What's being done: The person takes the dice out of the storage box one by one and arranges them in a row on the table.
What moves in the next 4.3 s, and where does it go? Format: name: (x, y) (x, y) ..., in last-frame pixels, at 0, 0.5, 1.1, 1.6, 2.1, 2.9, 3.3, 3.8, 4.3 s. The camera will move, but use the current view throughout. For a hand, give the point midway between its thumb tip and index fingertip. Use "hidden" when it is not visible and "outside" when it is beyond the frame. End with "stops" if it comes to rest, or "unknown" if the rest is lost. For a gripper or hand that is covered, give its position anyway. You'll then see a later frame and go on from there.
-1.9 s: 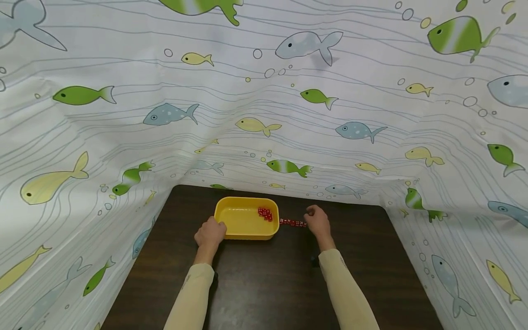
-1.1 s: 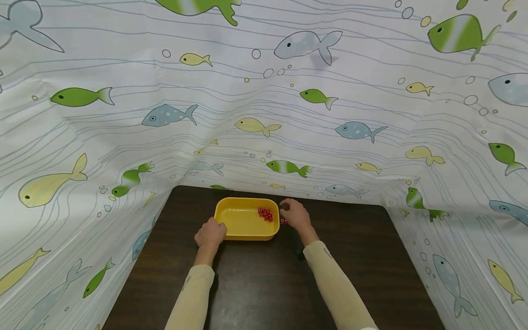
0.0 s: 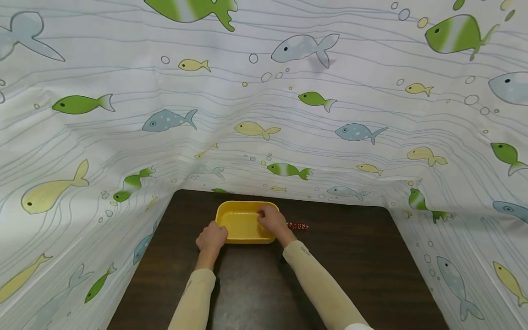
right hand: (254, 217) (253, 220) (254, 226) (255, 218) (255, 219) (248, 222) (250, 224) stops

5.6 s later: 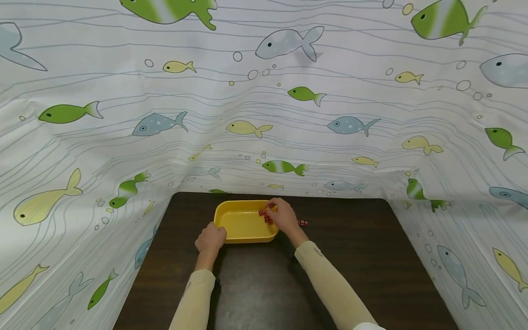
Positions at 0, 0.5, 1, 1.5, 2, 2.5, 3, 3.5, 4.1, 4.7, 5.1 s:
red die with white dots: (270, 206) (285, 203) (299, 205) (311, 211) (313, 218) (310, 222) stops
right hand: (262, 209) (278, 205) (293, 207) (306, 212) (308, 220) (306, 224) (305, 223) (306, 221) (296, 209) (273, 206) (261, 211)

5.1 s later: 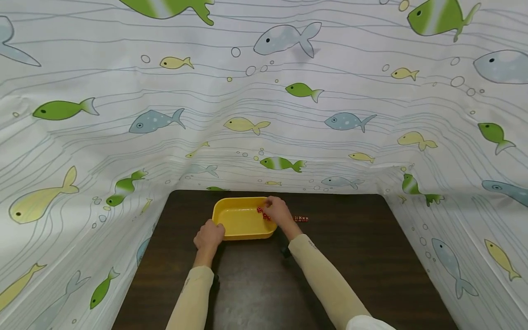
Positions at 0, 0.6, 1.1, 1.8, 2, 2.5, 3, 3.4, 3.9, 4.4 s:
red die with white dots: hidden hidden hidden hidden hidden (256, 212) (259, 210) (267, 205) (281, 201) (302, 205)
right hand: (259, 208) (251, 209) (251, 208) (252, 210) (250, 212) (252, 215) (252, 213) (259, 208) (273, 204) (295, 207)

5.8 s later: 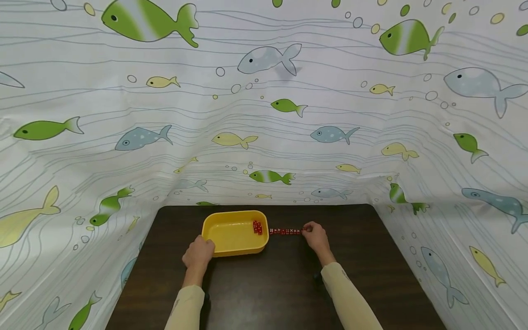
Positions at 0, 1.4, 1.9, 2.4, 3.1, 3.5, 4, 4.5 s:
right hand: (300, 231) (298, 232) (300, 232) (302, 227) (286, 222) (274, 221) (262, 223) (252, 226)

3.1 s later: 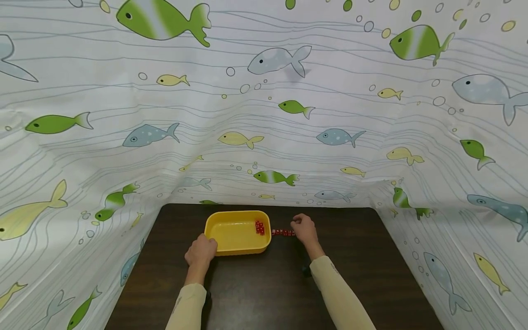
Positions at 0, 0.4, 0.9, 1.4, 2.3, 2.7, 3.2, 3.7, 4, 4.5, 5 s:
right hand: (289, 222) (277, 222) (265, 223) (256, 226) (251, 232) (252, 234) (251, 237) (251, 237) (251, 237) (245, 239) (237, 234)

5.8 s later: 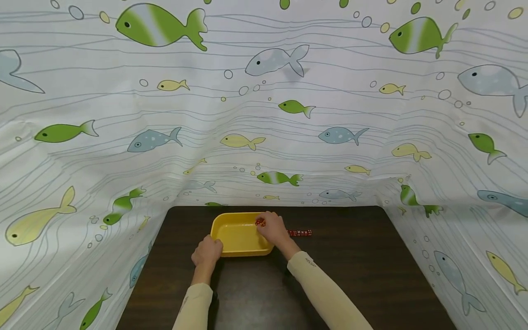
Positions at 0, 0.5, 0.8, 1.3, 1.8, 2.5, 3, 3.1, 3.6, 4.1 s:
red die with white dots: (260, 221) (274, 216) (282, 214) (299, 216) (313, 219) (317, 226) (315, 230) stops
right hand: (252, 226) (268, 218) (276, 217) (294, 219) (307, 223) (312, 230) stops

